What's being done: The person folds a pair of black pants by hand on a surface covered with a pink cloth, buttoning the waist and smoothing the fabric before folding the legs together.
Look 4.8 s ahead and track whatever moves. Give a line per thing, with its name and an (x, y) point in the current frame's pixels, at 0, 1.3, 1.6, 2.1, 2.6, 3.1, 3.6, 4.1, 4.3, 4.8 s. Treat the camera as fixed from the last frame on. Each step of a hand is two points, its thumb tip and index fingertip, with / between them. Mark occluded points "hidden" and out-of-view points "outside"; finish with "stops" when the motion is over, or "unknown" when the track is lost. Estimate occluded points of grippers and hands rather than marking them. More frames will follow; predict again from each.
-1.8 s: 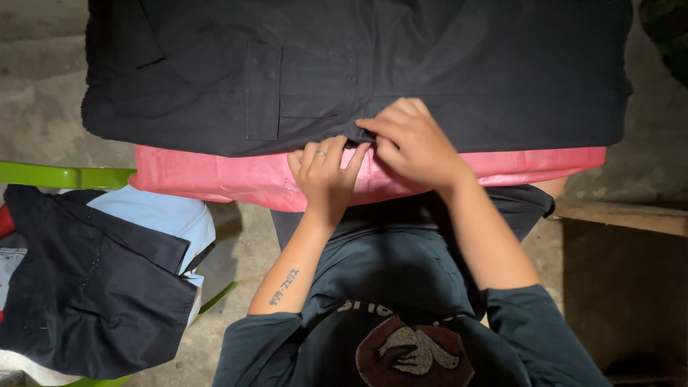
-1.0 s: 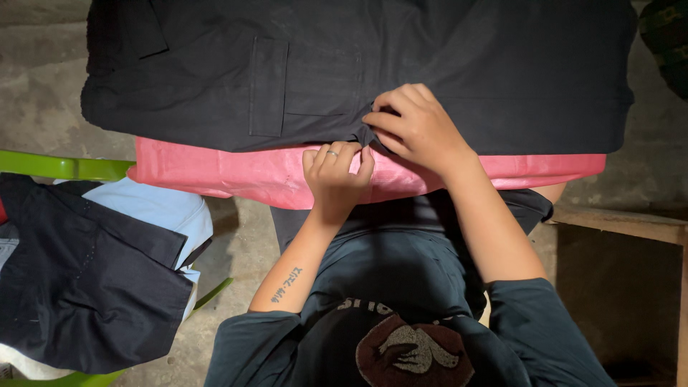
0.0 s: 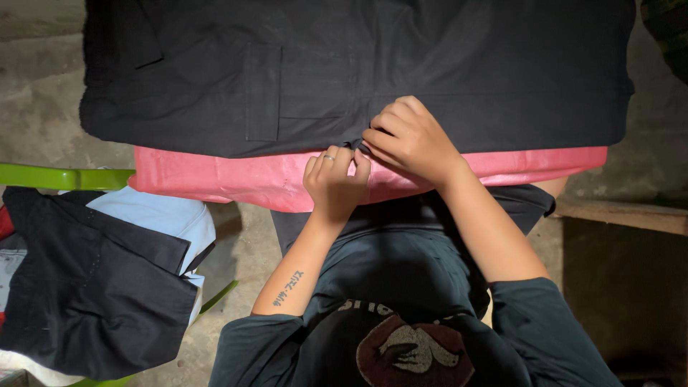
black cargo pants: (360, 69) (380, 73) (382, 73) (379, 78) (376, 74) (378, 73) (379, 75) (378, 69) (383, 71) (383, 73)
left hand: (355, 151)/(349, 164) (370, 133)/(373, 134) (376, 142)/(380, 130) (338, 170)/(346, 158) (359, 148)/(374, 146) (361, 119)/(361, 119) (357, 117)/(357, 116) (369, 131)/(368, 136) (370, 132)/(370, 136) (371, 138)/(375, 139)
right hand: (369, 148)/(369, 138) (360, 155)/(367, 151) (373, 161)/(375, 159) (399, 160)/(400, 151) (376, 166)/(378, 157) (368, 146)/(376, 131) (359, 135)/(375, 127) (370, 154)/(374, 148) stops

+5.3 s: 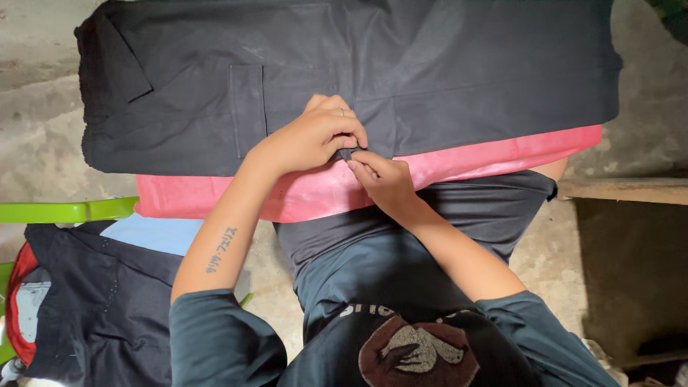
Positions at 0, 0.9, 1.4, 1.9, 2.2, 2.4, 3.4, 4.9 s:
black cargo pants: (350, 77) (345, 80) (343, 82) (351, 81) (351, 81) (351, 81) (351, 81) (338, 90)
left hand: (354, 146)/(361, 144) (355, 165)/(348, 163) (357, 170)/(351, 168) (366, 192)/(350, 139) (348, 134)/(330, 94) (344, 117)/(317, 75) (352, 65)/(335, 21) (90, 166)/(73, 170)
right hand: (352, 164)/(352, 158) (369, 164)/(370, 158) (358, 165)/(353, 138) (363, 172)/(357, 139) (423, 75)/(438, 32) (449, 54)/(487, 12) (511, 73)/(558, 32) (578, 73)/(590, 67)

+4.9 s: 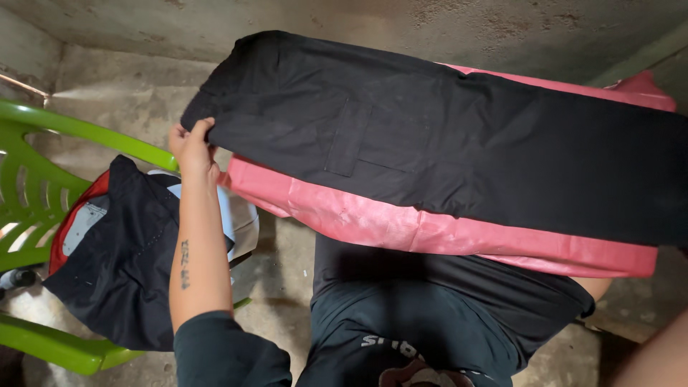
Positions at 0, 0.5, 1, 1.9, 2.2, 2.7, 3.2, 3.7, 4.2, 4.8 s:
black cargo pants: (441, 142) (442, 164) (449, 169) (448, 174) (439, 165) (435, 167) (438, 177) (427, 176) (425, 174) (447, 168)
left hand: (209, 122)/(193, 120) (227, 181)/(214, 177) (289, 109)/(270, 105) (378, 98)/(373, 91) (394, 97)/(385, 93) (396, 89)/(388, 86) (396, 163)/(380, 125) (388, 161)/(374, 125) (468, 226)/(474, 186) (469, 235)/(467, 188)

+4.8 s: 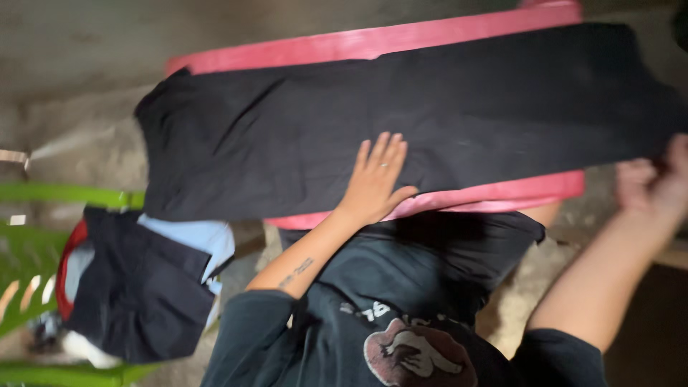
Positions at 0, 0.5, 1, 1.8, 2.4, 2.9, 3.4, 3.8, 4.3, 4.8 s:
black cargo pants: (382, 127) (329, 137) (274, 149) (273, 109) (306, 109) (390, 106) (376, 111) (378, 107) (377, 104) (379, 101)
left hand: (413, 189)/(399, 142) (442, 173)/(420, 126) (429, 207)/(407, 177) (149, 148)/(131, 156) (162, 145)/(141, 145) (293, 131)/(269, 114) (283, 126)/(263, 110) (488, 72)/(494, 46) (531, 57)/(532, 10) (533, 54)/(534, 4)

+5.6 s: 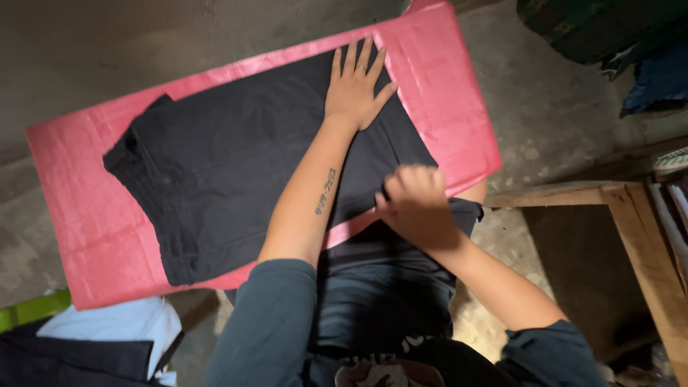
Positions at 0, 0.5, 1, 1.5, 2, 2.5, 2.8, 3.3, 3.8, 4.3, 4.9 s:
black cargo pants: (271, 167) (281, 157) stops
left hand: (396, 86)/(380, 48) (390, 77)/(373, 37) (267, 144)/(249, 105) (340, 253)/(348, 215) (360, 333)/(364, 301) (159, 240)/(143, 257) (165, 242)/(158, 256) (164, 232)/(131, 225) (232, 222)/(185, 198) (218, 176)/(169, 156) (208, 171)/(160, 157)
right hand: (381, 201)/(393, 196) (367, 204)/(391, 162) (368, 208)/(390, 168) (376, 207)/(392, 165) (364, 200)/(381, 158) (294, 185)/(300, 146) (280, 198)/(281, 159) (269, 199)/(272, 158) (296, 178)/(306, 134) (291, 182)/(300, 138) (296, 182)/(306, 138)

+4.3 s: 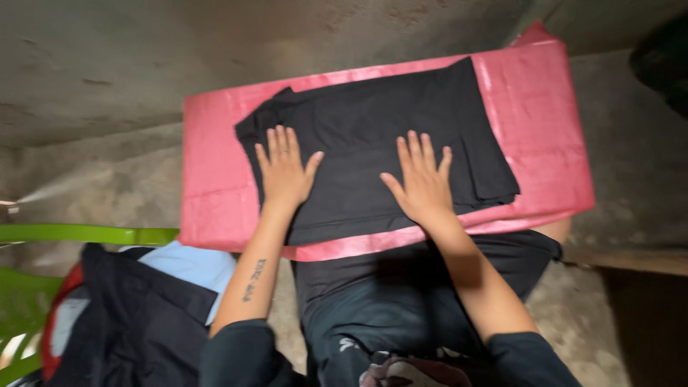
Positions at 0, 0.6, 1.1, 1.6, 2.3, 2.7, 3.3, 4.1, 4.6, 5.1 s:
black cargo pants: (376, 151) (376, 151) (376, 151) (376, 151) (376, 151) (376, 151) (376, 151) (378, 156) (394, 154) (393, 149)
left hand: (320, 156)/(286, 129) (311, 149)/(276, 128) (353, 169)/(328, 137) (355, 168)/(329, 137) (400, 177)/(381, 140) (327, 128)/(295, 98) (300, 126)/(272, 95) (386, 186)/(368, 154) (391, 188)/(378, 157) (400, 187)/(381, 151)
right hand: (384, 177)/(403, 140) (387, 178)/(408, 141) (394, 174)/(416, 137) (440, 150)/(468, 116) (433, 141)/(462, 111) (392, 150)/(405, 117) (358, 132)/(367, 93) (502, 128)/(510, 142) (509, 125)/(510, 131) (481, 86)/(481, 100)

